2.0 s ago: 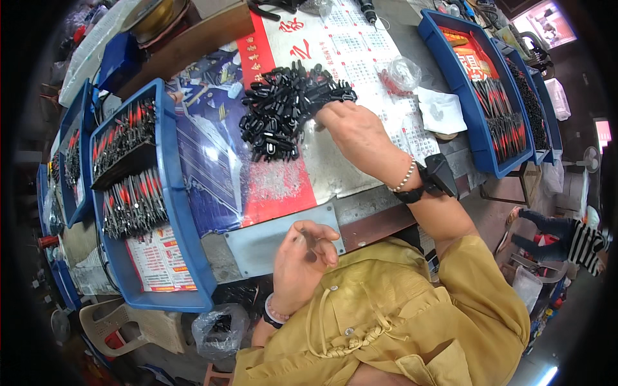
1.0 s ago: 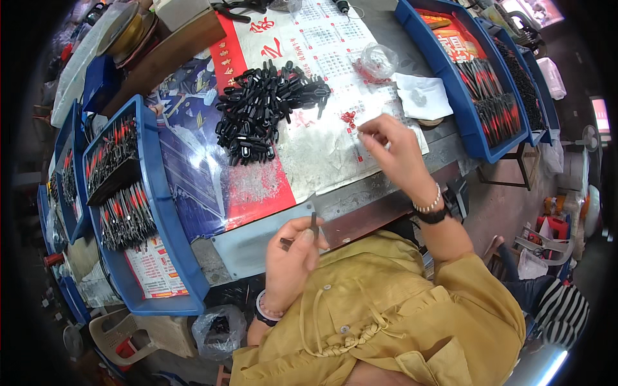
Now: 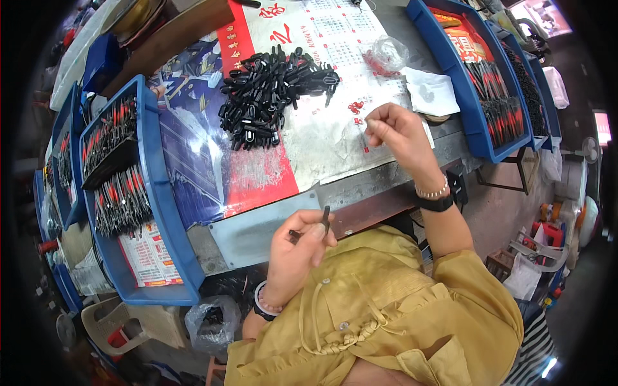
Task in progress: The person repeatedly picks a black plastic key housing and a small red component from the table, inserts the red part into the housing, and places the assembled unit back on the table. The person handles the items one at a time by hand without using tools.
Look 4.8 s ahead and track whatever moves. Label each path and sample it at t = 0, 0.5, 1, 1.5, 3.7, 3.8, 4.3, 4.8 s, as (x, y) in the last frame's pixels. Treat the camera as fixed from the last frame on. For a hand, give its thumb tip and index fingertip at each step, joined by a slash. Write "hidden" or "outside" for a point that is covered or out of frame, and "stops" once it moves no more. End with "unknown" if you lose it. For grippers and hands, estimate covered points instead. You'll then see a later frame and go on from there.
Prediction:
bunch of black plastic housings: (294, 236) (293, 249) (295, 254) (299, 258) (294, 235) (295, 235) (288, 237) (293, 242)
black plastic key housing: (325, 218) (323, 220) (325, 227) (325, 231) hidden hidden hidden hidden
left hand: (320, 225)/(328, 217) (317, 233)/(313, 223) (319, 242)/(314, 229) (322, 244)/(315, 220) (315, 225)/(319, 218) (319, 227)/(321, 224) (312, 231)/(314, 224) (317, 234)/(317, 224)
right hand: (368, 127)/(364, 125) (328, 205)/(320, 203) (331, 212)/(323, 209) (331, 227)/(327, 216) (322, 214)/(322, 209) (339, 188)/(338, 184) (362, 119)/(364, 115) (329, 203)/(327, 204)

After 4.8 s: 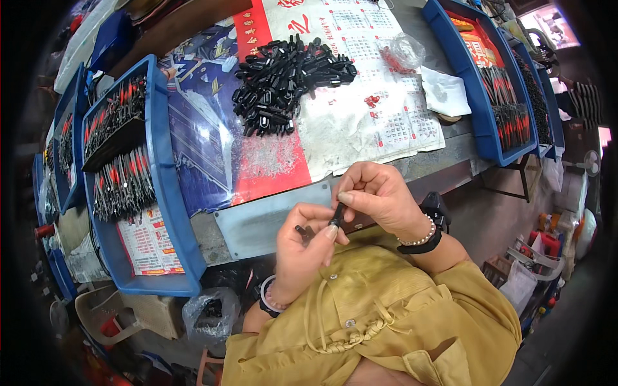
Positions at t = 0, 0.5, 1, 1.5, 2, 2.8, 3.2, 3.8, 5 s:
bunch of black plastic housings: (304, 233) (304, 246) (303, 246) (299, 244) (302, 237) (307, 226) (303, 228) (305, 231) (314, 250)
black plastic key housing: (338, 214) (335, 227) (330, 223) (327, 222) (317, 214) hidden hidden hidden hidden
black plastic key housing: hidden hidden hidden hidden hidden (341, 205) (333, 218) (339, 215) (345, 227)
left hand: (330, 225)/(329, 215) (328, 239)/(325, 216) (328, 237)/(321, 219) (323, 234)/(315, 220) (306, 222)/(320, 205) (330, 217)/(338, 210) (327, 225)/(335, 218) (333, 226)/(338, 215) (339, 240)/(337, 229)
right hand: (345, 193)/(341, 195) (344, 218)/(342, 213) (336, 227)/(337, 220) (337, 230)/(337, 222) (360, 111)/(358, 104) (347, 208)/(340, 204) (377, 135)/(377, 125) (371, 175)/(368, 169) (356, 219)/(351, 212)

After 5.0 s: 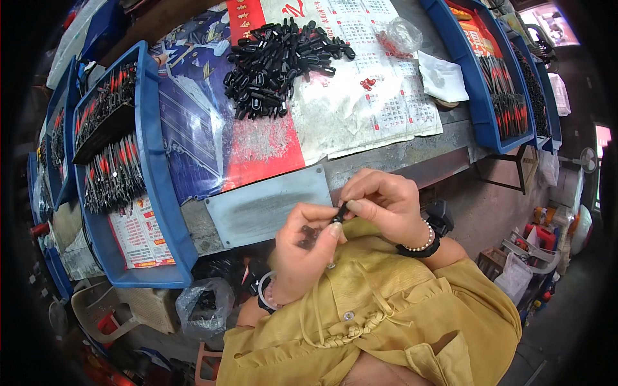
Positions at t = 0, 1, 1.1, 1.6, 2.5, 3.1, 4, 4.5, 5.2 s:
bunch of black plastic housings: (308, 236) (297, 237) (296, 237) (299, 239) (292, 239) (295, 223) (301, 210) (294, 214) (295, 215)
black plastic key housing: (341, 212) (326, 207) (327, 206) (331, 208) (324, 209) (295, 199) hidden hidden hidden
black plastic key housing: hidden hidden hidden hidden hidden (349, 51) (335, 191) (326, 202) (330, 202)
left hand: (334, 226)/(332, 215) (322, 221)/(313, 197) (322, 222)/(314, 196) (324, 226)/(316, 204) (318, 225)/(307, 213) (291, 204)/(305, 195) (327, 200)/(334, 196) (318, 208)/(331, 202) (324, 208)/(332, 201)
right hand: (352, 204)/(347, 196) (339, 210)/(338, 193) (338, 207)/(337, 191) (335, 213)/(337, 203) (334, 217)/(332, 210) (353, 56)/(356, 41) (338, 188)/(329, 189) (389, 83)/(385, 77) (393, 92)/(393, 88)

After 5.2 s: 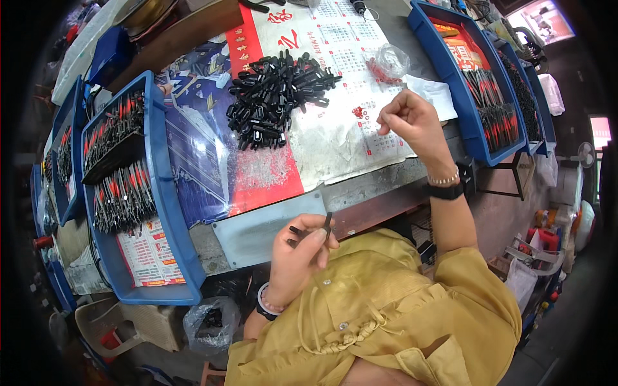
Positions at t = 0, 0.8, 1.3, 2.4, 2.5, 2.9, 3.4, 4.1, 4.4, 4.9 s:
bunch of black plastic housings: (295, 236) (299, 246) (306, 255) (294, 252) (294, 251) (295, 241) (281, 228) (308, 232) (309, 233) (286, 229)
black plastic key housing: (327, 224) (330, 223) (332, 235) (319, 228) (317, 228) (298, 216) hidden hidden hidden hidden
black plastic key housing: hidden hidden hidden hidden hidden hidden (324, 190) (333, 212) (334, 211) (313, 216)
left hand: (322, 230)/(329, 223) (324, 235)/(318, 228) (328, 243)/(323, 224) (315, 238)/(308, 228) (314, 236)/(308, 226) (290, 224)/(306, 211) (300, 222)/(306, 206) (332, 226)/(328, 207) (330, 226)/(326, 209) (306, 227)/(317, 216)
right hand: (383, 119)/(383, 114) (340, 211)/(331, 208) (343, 233)/(340, 224) (329, 238)/(328, 233) (329, 239)/(326, 232) (346, 113)/(346, 104) (332, 193)/(318, 173) (336, 215)/(334, 213) (338, 213)/(337, 208) (371, 118)/(375, 115)

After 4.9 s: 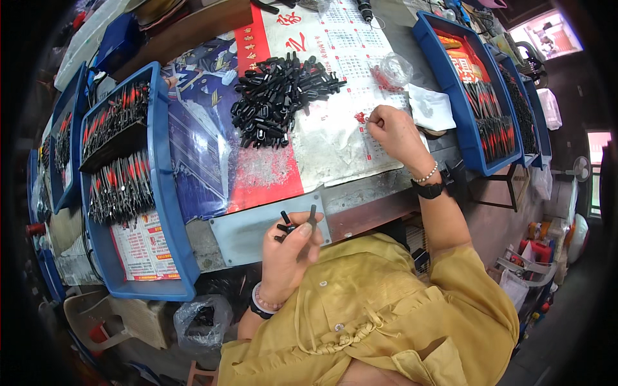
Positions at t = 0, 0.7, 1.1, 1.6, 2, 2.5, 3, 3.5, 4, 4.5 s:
bunch of black plastic housings: (285, 228) (295, 238) (294, 245) (294, 248) (295, 252) (295, 251) (294, 250) (292, 250) (301, 255) (296, 260)
black plastic key housing: (312, 216) (326, 222) (327, 226) (324, 231) (326, 234) (325, 233) (324, 232) (323, 234) stops
left hand: (305, 227)/(316, 217) (319, 234)/(319, 225) (319, 238)/(317, 230) (318, 242)/(317, 234) (319, 246)/(318, 236) (317, 247)/(318, 236) (315, 244)/(317, 237) (316, 246)/(315, 233) (324, 247)/(317, 222) (319, 252)/(311, 233)
right hand: (372, 124)/(376, 121) (332, 203)/(325, 201) (333, 212)/(326, 212) (336, 225)/(329, 219) (336, 225)/(326, 218) (331, 220)/(318, 217) (333, 217)/(322, 218) (331, 226)/(321, 220) (330, 229)/(325, 220) (324, 240)/(327, 234)

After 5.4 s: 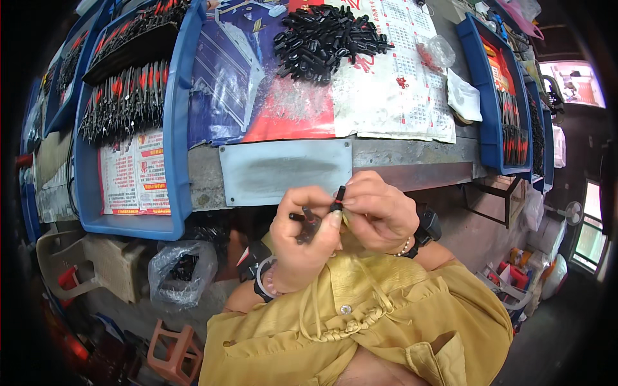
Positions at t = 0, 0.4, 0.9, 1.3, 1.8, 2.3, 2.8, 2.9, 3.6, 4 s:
bunch of black plastic housings: (305, 223) (272, 228) (192, 287) hidden hidden hidden hidden hidden hidden hidden
black plastic key housing: (338, 199) (305, 212) hidden hidden hidden hidden hidden hidden hidden hidden
black plastic key housing: hidden hidden hidden hidden hidden hidden hidden hidden (348, 76) (349, 141)
left hand: (336, 214)/(326, 196) (295, 223)/(293, 210) (203, 275)/(197, 266) (185, 273)/(172, 267) (310, 218)/(315, 196) (341, 179)/(343, 159) (327, 182)/(330, 163) (324, 186)/(327, 168) (328, 185)/(334, 171) (334, 173)/(329, 142)
right hand: (345, 208)/(347, 201) (398, 293)/(386, 294) (459, 369)/(439, 375) (461, 350)/(426, 365) (431, 211)/(414, 197) (368, 33)/(380, 27) (341, 34)/(358, 23) (346, 14)/(356, 9) (354, 84)/(361, 77) (364, 148)/(358, 136)

